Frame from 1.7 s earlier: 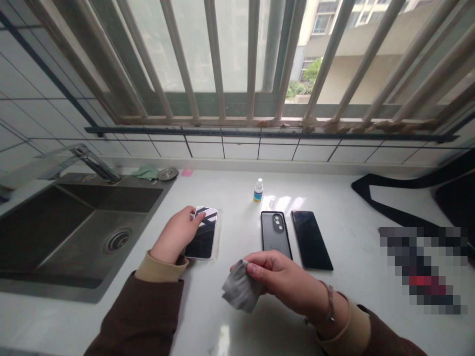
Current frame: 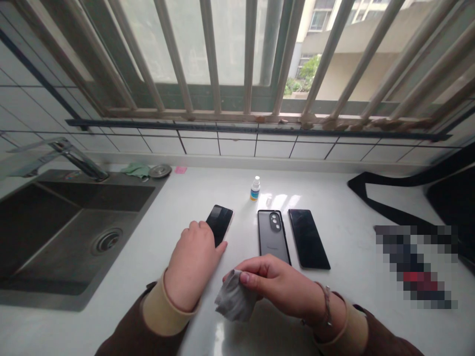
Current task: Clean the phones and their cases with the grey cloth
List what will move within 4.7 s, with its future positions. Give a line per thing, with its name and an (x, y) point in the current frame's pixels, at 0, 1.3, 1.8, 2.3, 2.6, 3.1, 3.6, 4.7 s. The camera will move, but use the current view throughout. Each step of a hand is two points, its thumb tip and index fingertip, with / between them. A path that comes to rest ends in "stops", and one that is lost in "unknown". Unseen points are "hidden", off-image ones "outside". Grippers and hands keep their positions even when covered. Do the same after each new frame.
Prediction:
grey cleaning cloth: (235, 297) (295, 223) (291, 221) (281, 227) (280, 230) (289, 205) (244, 239) (272, 208)
phone in a clear case: (217, 225) (230, 229) stops
black-rimmed translucent phone case: (273, 236) (273, 236) (276, 242) (268, 234) (265, 238) (266, 245) (246, 230) (267, 256)
left hand: (221, 242)/(207, 234) (257, 240)/(254, 246) (266, 235)/(258, 237) (256, 218)/(257, 218) (261, 219)/(267, 211) (249, 215)/(274, 217) (233, 210)/(259, 219) (258, 223)/(281, 229)
right hand: (239, 280)/(224, 286) (299, 211)/(293, 220) (297, 211)/(291, 220) (285, 213)/(278, 222) (284, 215)/(276, 221) (291, 217)/(287, 201) (253, 262)/(232, 253) (281, 223)/(271, 209)

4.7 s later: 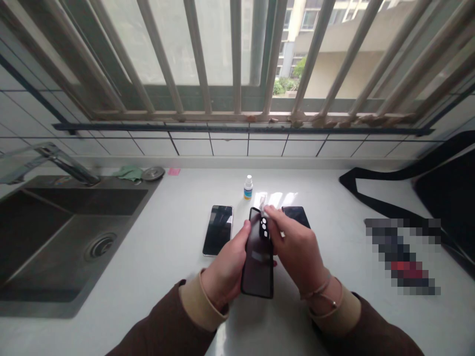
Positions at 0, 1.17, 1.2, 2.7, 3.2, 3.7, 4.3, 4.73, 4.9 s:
grey cleaning cloth: (263, 206) (244, 228) (242, 231) (249, 247) (259, 211) (235, 252) (272, 209) (231, 252) (238, 255)
black-rimmed translucent phone case: (258, 253) (251, 247) (249, 245) (235, 226) (249, 240) (226, 222) (247, 234) (230, 224) (236, 226)
left hand: (250, 221)/(273, 227) (241, 216)/(261, 221) (240, 215)/(259, 222) (224, 203)/(247, 211) (245, 212)/(260, 211) (212, 201)/(230, 204) (232, 209)/(256, 213) (215, 204)/(241, 208) (221, 206)/(248, 210)
right hand: (272, 220)/(262, 208) (251, 242)/(240, 240) (250, 244)/(239, 243) (254, 240)/(245, 239) (273, 227)/(253, 218) (245, 256)/(233, 257) (277, 219)/(270, 209) (241, 259)/(229, 261) (246, 250)/(237, 253)

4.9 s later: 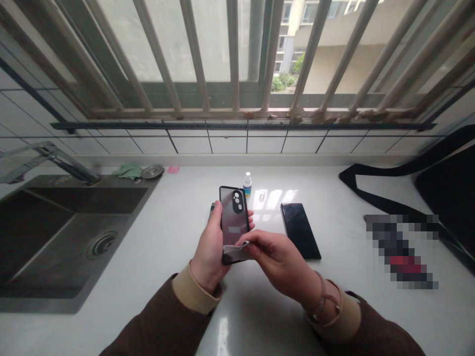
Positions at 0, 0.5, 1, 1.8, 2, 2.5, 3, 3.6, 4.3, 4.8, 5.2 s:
grey cleaning cloth: (236, 251) (257, 213) (265, 219) (247, 234) (273, 218) (266, 219) (265, 217) (268, 215) (291, 206) (295, 203) (266, 221)
black-rimmed translucent phone case: (235, 223) (250, 240) (243, 231) (244, 232) (247, 234) (252, 242) (257, 237) (260, 238) (254, 230) stops
black smartphone: (301, 230) (301, 230) (301, 230) (301, 230) (301, 230) (301, 230) (301, 230) (301, 230) (302, 234) (302, 227) (273, 253)
left hand: (220, 203)/(247, 208) (243, 210)/(262, 211) (232, 206)/(254, 210) (236, 207)/(257, 210) (237, 207)/(258, 215) (251, 224)/(248, 226) (270, 255)/(249, 212) (264, 273)/(254, 215) (300, 256)/(296, 223) (313, 260)/(291, 208) (253, 218)/(285, 228)
right hand: (245, 246)/(236, 249) (270, 223)/(254, 215) (275, 215)/(267, 211) (260, 233)/(249, 232) (281, 211)/(272, 210) (270, 212)/(266, 218) (273, 213)/(267, 216) (276, 212)/(271, 215) (302, 204)/(297, 206) (301, 194)/(294, 200) (271, 208)/(266, 211)

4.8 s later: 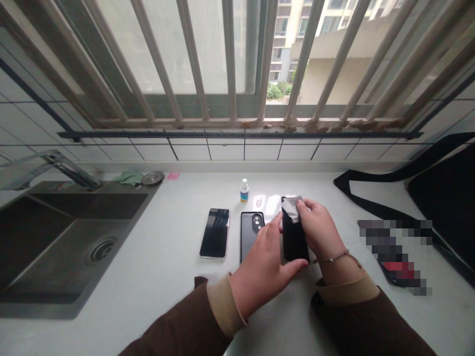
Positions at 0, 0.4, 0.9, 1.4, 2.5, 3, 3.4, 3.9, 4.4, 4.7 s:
grey cleaning cloth: (291, 209) (261, 225) (252, 217) (230, 249) (234, 273) (235, 236) (276, 217) (262, 211) (266, 214) (243, 223)
black smartphone: (294, 231) (266, 256) (258, 259) (233, 228) (225, 225) (234, 230) (227, 224) (256, 264) (245, 249) (234, 232)
left hand: (307, 264)/(286, 214) (249, 223)/(280, 233) (249, 225)/(272, 228) (219, 212)/(244, 216) (208, 210)/(234, 209) (225, 211)/(249, 212) (212, 207)/(236, 204) (250, 225)/(284, 260) (237, 217)/(264, 227) (216, 213)/(240, 208)
right hand: (297, 199)/(290, 205) (266, 214)/(262, 216) (260, 227)/(246, 221) (239, 269)/(220, 270) (242, 261)/(231, 264) (251, 244)/(234, 242) (289, 208)/(280, 207) (274, 208)/(264, 216) (272, 217)/(263, 212) (254, 236)/(243, 230)

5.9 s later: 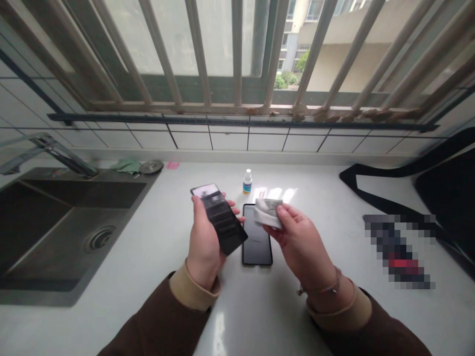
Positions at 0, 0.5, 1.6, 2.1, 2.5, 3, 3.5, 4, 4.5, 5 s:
grey cleaning cloth: (268, 213) (261, 211) (236, 241) (225, 246) (233, 236) (275, 210) (272, 225) (272, 220) (271, 215) (262, 211)
black smartphone: (219, 219) (254, 260) (242, 223) (235, 220) (223, 217) (248, 244) (245, 239) (255, 249) (246, 236) (234, 223)
left hand: (196, 198)/(226, 195) (253, 218)/(280, 256) (235, 208)/(259, 220) (225, 206)/(250, 207) (214, 199)/(237, 194) (239, 206)/(277, 228) (234, 200)/(271, 234) (244, 209)/(281, 252) (230, 202)/(268, 234) (215, 200)/(244, 198)
right hand: (276, 204)/(269, 205) (269, 214)/(261, 213) (239, 286)/(226, 289) (237, 279)/(222, 277) (255, 256)/(242, 257) (273, 204)/(267, 210) (268, 210)/(259, 219) (281, 201)/(254, 229) (270, 206)/(263, 220) (272, 210)/(260, 208)

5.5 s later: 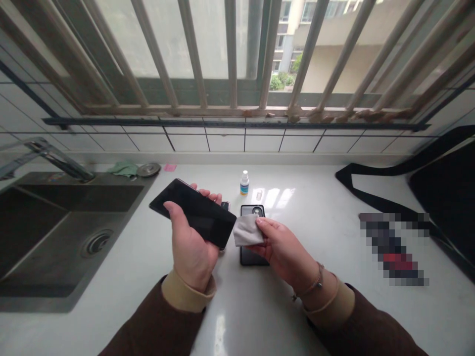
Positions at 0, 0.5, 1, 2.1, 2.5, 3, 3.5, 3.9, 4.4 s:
grey cleaning cloth: (248, 230) (254, 230) (279, 207) (288, 208) stops
black-rimmed translucent phone case: (252, 247) (252, 247) (252, 247) (252, 247) (251, 238) (249, 241) (250, 232) (246, 230) (249, 236)
black smartphone: (194, 214) (196, 214) (239, 235) (267, 222) (267, 224) (264, 226) (266, 224) (260, 227) (259, 231)
left hand: (165, 202)/(195, 190) (194, 209)/(200, 194) (220, 202)/(247, 208) (248, 219)/(248, 209) (241, 232)/(241, 220) (238, 231)/(232, 206) (250, 228)/(255, 216) (255, 227)/(257, 214) (252, 218)/(256, 215)
right hand: (252, 217)/(246, 223) (259, 213)/(250, 221) (285, 197)/(279, 202) (277, 200)/(260, 208) (270, 203)/(268, 217) (268, 206)/(266, 219) (270, 204)/(268, 210) (263, 212)/(263, 212) (266, 214)/(263, 210)

